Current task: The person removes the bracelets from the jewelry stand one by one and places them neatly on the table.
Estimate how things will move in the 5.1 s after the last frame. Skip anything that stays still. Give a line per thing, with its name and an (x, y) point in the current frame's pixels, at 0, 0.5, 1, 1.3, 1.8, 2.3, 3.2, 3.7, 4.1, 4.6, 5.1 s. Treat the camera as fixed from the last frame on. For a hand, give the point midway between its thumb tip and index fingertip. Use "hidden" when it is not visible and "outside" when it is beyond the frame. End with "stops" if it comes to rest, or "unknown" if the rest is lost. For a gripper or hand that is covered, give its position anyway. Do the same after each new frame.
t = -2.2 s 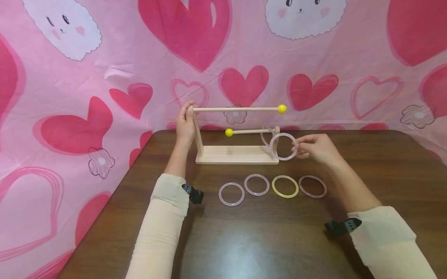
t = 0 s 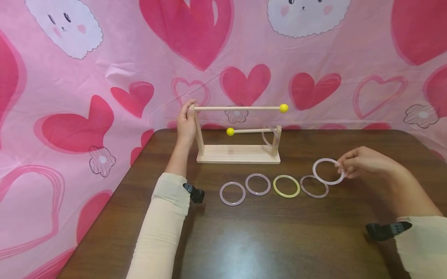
pale pink bangle: (328, 171) (340, 180) (346, 185) stops
right hand: (343, 169) (356, 176) (361, 182) stops

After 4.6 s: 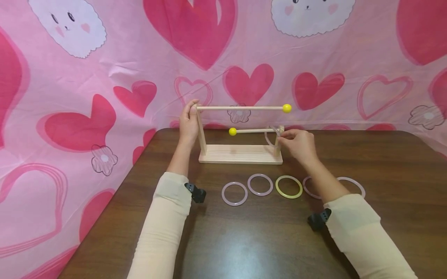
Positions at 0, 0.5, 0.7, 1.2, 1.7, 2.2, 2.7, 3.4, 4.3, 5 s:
translucent mauve bangle: (272, 136) (270, 136) (270, 136) (266, 137) (260, 136) (256, 137) (248, 137) (241, 136) (235, 136) (244, 139)
right hand: (281, 137) (281, 135) (280, 135) (276, 135) (268, 135) (264, 136) (256, 135) (248, 135) (245, 134) (256, 138)

